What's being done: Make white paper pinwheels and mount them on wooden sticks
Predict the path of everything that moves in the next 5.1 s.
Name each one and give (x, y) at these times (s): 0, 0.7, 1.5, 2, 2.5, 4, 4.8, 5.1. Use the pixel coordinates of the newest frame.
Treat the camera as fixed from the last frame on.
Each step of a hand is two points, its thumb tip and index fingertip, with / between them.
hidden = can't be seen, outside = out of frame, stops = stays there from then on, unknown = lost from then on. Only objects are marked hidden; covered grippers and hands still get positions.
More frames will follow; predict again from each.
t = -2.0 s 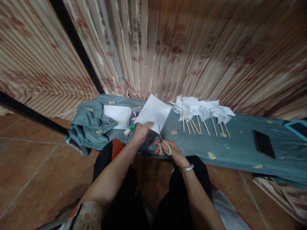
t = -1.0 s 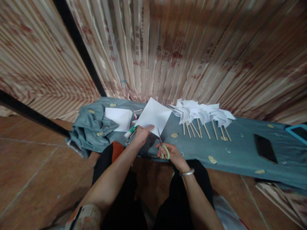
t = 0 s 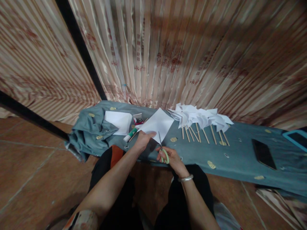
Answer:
white paper square: (158, 125) (158, 123) (153, 121) (153, 121) (154, 123) (157, 126) stops
left hand: (157, 133)/(154, 130) (157, 132)/(154, 124) (148, 121)/(146, 120) (147, 121)/(145, 119) (148, 123)/(148, 120) (152, 126)/(151, 125) stops
right hand: (159, 151)/(157, 152) (157, 152)/(157, 152) (151, 153)/(152, 151) (151, 153)/(151, 151) (151, 152)/(152, 151) (153, 150)/(156, 153) stops

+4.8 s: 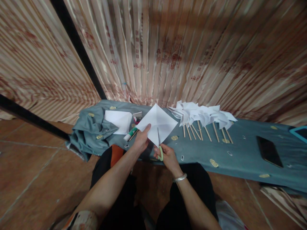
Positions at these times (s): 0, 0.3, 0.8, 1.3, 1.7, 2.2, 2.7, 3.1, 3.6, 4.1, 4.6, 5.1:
white paper square: (157, 124) (158, 124) (157, 124) (152, 122) (156, 133) (165, 145) (170, 138) (164, 135) (156, 124) (152, 121) (154, 122) (155, 123)
scissors with light green handles: (160, 146) (160, 146) (160, 146) (163, 156) (191, 146) (184, 146) (189, 142) (182, 139) (172, 141) (160, 152) stops
left hand: (151, 125)/(151, 124) (152, 125)/(151, 124) (152, 125)/(152, 125) (147, 123)/(146, 120) (151, 130)/(150, 128) (161, 140)/(160, 140) (156, 129)/(162, 134) (168, 144)/(164, 140) (159, 133)/(155, 129) (154, 128)/(149, 124) (155, 130)/(152, 126) (156, 130)/(153, 126)
right hand: (153, 149)/(155, 151) (153, 149)/(155, 151) (153, 148)/(155, 151) (159, 160)/(158, 162) (183, 149)/(183, 145) (175, 151)/(178, 146) (178, 145)/(182, 141) (172, 142)/(176, 139) (166, 142)/(166, 141) (156, 155)/(155, 159) stops

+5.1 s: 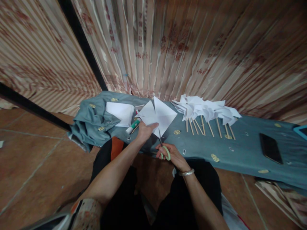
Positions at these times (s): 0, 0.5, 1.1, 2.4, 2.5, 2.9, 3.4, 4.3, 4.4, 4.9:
white paper square: (157, 116) (157, 116) (157, 116) (157, 116) (157, 116) (157, 116) (158, 116) (161, 119) stops
left hand: (158, 124)/(155, 120) (159, 125)/(155, 120) (158, 124)/(155, 119) (159, 124)/(155, 120) (158, 124)/(155, 119) (157, 125)/(155, 121) (157, 125)/(156, 122) (160, 128)/(158, 125) stops

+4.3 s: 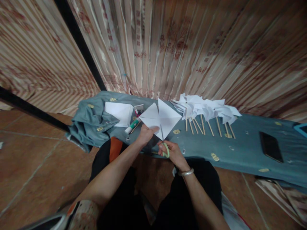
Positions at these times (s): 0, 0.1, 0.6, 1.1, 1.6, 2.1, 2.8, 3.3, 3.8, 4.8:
white paper square: (160, 119) (160, 118) (161, 120) (162, 120) (162, 121) (161, 121) (153, 116) (155, 122) (165, 134) (162, 121)
scissors with light green handles: (164, 142) (164, 143) (165, 142) (165, 142) (165, 142) (165, 142) (166, 147) (191, 139) (187, 135) (177, 130)
left hand: (159, 128)/(157, 125) (159, 128)/(158, 126) (160, 129)/(158, 127) (161, 130)/(159, 129) (161, 130)/(159, 129) (161, 130)/(159, 128) (155, 123)/(151, 120) (156, 130)/(153, 126) (158, 141)/(159, 138) (164, 130)/(160, 127)
right hand: (158, 145)/(158, 147) (158, 146)/(158, 147) (158, 145)/(158, 147) (159, 144)/(158, 148) (159, 144)/(159, 149) (158, 144)/(158, 148) (164, 150)/(161, 154) (185, 138)/(181, 137) (177, 139)/(180, 135) (170, 129)/(172, 129)

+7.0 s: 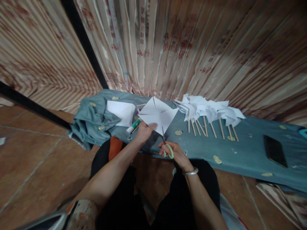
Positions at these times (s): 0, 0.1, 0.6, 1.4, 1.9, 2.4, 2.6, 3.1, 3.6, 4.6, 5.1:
white paper square: (158, 114) (158, 114) (158, 114) (160, 116) (159, 116) (161, 119) (161, 118) (163, 119) stops
left hand: (158, 125)/(156, 124) (158, 125)/(155, 124) (157, 125)/(155, 123) (159, 126)/(157, 123) (159, 126)/(157, 125) (160, 128)/(159, 125) (160, 128)/(158, 125) (161, 130)/(159, 128) stops

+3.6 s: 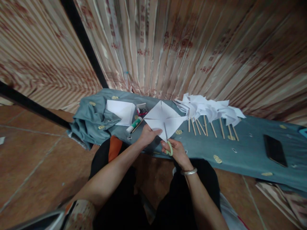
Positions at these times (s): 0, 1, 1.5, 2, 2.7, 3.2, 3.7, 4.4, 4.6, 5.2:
white paper square: (164, 119) (164, 119) (163, 120) (158, 121) (157, 128) stops
scissors with light green handles: (168, 141) (168, 141) (168, 142) (181, 151) (205, 145) (201, 144) (214, 140) (210, 142) (209, 142) (206, 142)
left hand: (162, 130)/(160, 129) (163, 131)/(161, 129) (162, 130)/(161, 127) (160, 131)/(158, 128) (157, 152)/(154, 150) (160, 141)/(161, 130) (162, 144)/(164, 133) (155, 141)/(158, 134) stops
right hand: (160, 144)/(163, 148) (160, 143)/(164, 149) (161, 143)/(163, 150) (174, 154)/(176, 154) (202, 146)/(206, 142) (200, 147)/(205, 143) (215, 145)/(220, 147) (210, 144)/(217, 149) (196, 133)/(198, 132) (173, 132)/(170, 128)

